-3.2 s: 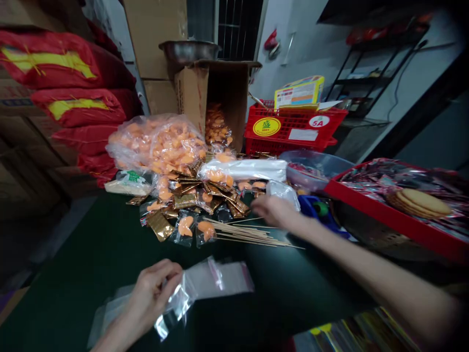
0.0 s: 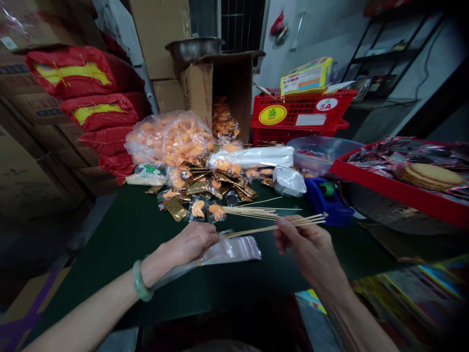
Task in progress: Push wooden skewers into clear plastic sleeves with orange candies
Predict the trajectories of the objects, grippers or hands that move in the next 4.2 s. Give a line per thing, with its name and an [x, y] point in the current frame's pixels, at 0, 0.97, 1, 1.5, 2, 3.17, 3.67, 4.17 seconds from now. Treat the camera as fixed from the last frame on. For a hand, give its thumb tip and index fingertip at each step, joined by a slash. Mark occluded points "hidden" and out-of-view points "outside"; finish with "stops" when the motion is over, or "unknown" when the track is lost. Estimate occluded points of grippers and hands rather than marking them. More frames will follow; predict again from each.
bunch of wooden skewers: [275, 227] [255, 225] [255, 225] [236, 232] [312, 195] [133, 268] [150, 280] [146, 258]
clear plastic sleeve: [194, 256] [187, 262] [187, 262] [194, 258] [267, 209] [185, 246] [196, 252] [189, 242]
left hand: [214, 240]/[210, 252] [209, 244]/[207, 259] [210, 244]/[207, 259] [219, 241]/[223, 245] [196, 254]/[201, 257] [208, 190]/[217, 197] [218, 205]/[225, 224] [206, 182]/[215, 186]
right hand: [278, 220]/[279, 230] [255, 215]/[258, 222] [255, 215]/[258, 222] [225, 233]/[224, 246] [306, 188]/[307, 195] [213, 182]/[204, 180] [249, 177]/[246, 191] [280, 243]/[274, 230]

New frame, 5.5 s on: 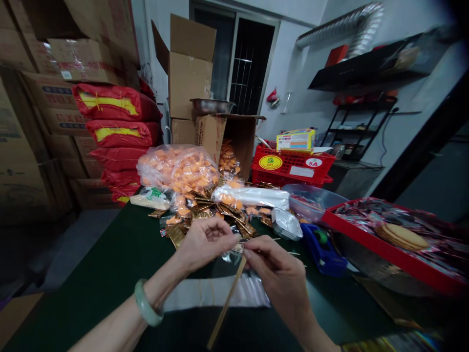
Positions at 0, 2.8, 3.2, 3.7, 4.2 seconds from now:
bunch of wooden skewers: [253, 250] [245, 248] [250, 247] [278, 228] [293, 249]
left hand: [236, 235]/[232, 236] [216, 305]/[221, 307] [219, 293]/[224, 294] [238, 264]/[238, 274] [298, 258]/[297, 268]
right hand: [247, 252]/[244, 252] [261, 250]/[262, 251] [268, 253]/[270, 254] [296, 238]/[298, 247] [281, 272]/[284, 284]

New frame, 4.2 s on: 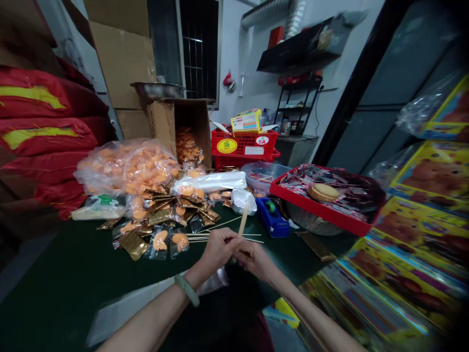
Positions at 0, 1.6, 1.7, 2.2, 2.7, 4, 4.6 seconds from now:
bunch of wooden skewers: [241, 230] [248, 230] [251, 228] [246, 234] [243, 241] [205, 278] [202, 271]
left hand: [243, 238]/[243, 247] [236, 227]/[232, 239] [233, 220]/[230, 230] [252, 245]/[251, 251] [244, 248]/[241, 248] [195, 282]/[198, 280] [182, 299]/[196, 296]
right hand: [234, 254]/[238, 263] [251, 221]/[250, 230] [255, 220]/[253, 228] [243, 230]/[247, 239] [246, 231]/[247, 241] [211, 272]/[205, 283] [207, 265]/[202, 276]

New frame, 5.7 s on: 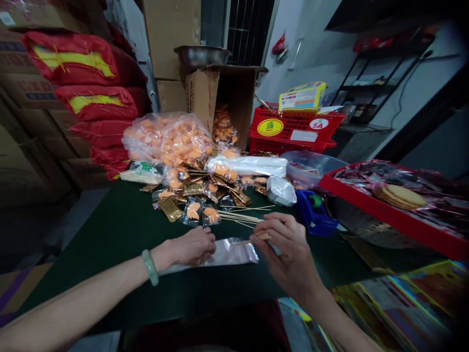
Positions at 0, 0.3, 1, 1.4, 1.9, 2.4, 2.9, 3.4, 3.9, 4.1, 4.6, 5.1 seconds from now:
bunch of wooden skewers: [249, 241] [257, 236] [263, 228] [259, 229] [265, 229] [265, 230] [276, 230] [273, 235] [291, 230] [281, 234] [274, 236] [306, 231]
right hand: [255, 233]/[254, 244] [265, 227]/[264, 236] [271, 220]/[269, 230] [265, 218]/[266, 232] [271, 219]/[271, 232] [272, 221]/[271, 234] [278, 222]/[279, 235] [279, 230]/[275, 240] [296, 224]/[294, 235] [284, 226]/[282, 239] [276, 229]/[272, 239] [321, 227]/[317, 238]

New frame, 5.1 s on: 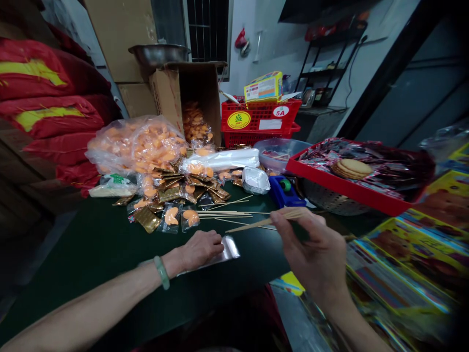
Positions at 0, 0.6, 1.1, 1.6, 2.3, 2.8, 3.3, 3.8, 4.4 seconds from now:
bunch of wooden skewers: [262, 223] [256, 230] [261, 231] [273, 228] [273, 231] [272, 230] [283, 220] [262, 220] [236, 223]
clear plastic sleeve: hidden hidden hidden hidden [196, 261] [191, 262] [195, 261] [195, 265] [207, 245]
left hand: [220, 252]/[217, 255] [225, 255]/[226, 255] [228, 249]/[226, 251] [233, 253]/[233, 253] [227, 245]/[234, 245] [221, 248]/[225, 250] [224, 242]/[224, 248] [227, 243]/[221, 248] [193, 267]/[198, 255]
right hand: [274, 217]/[272, 228] [260, 220]/[259, 231] [266, 222]/[265, 232] [279, 220]/[277, 230] [278, 222]/[277, 232] [277, 222]/[276, 233] [290, 212]/[288, 219] [268, 209]/[268, 219] [247, 207]/[248, 218]

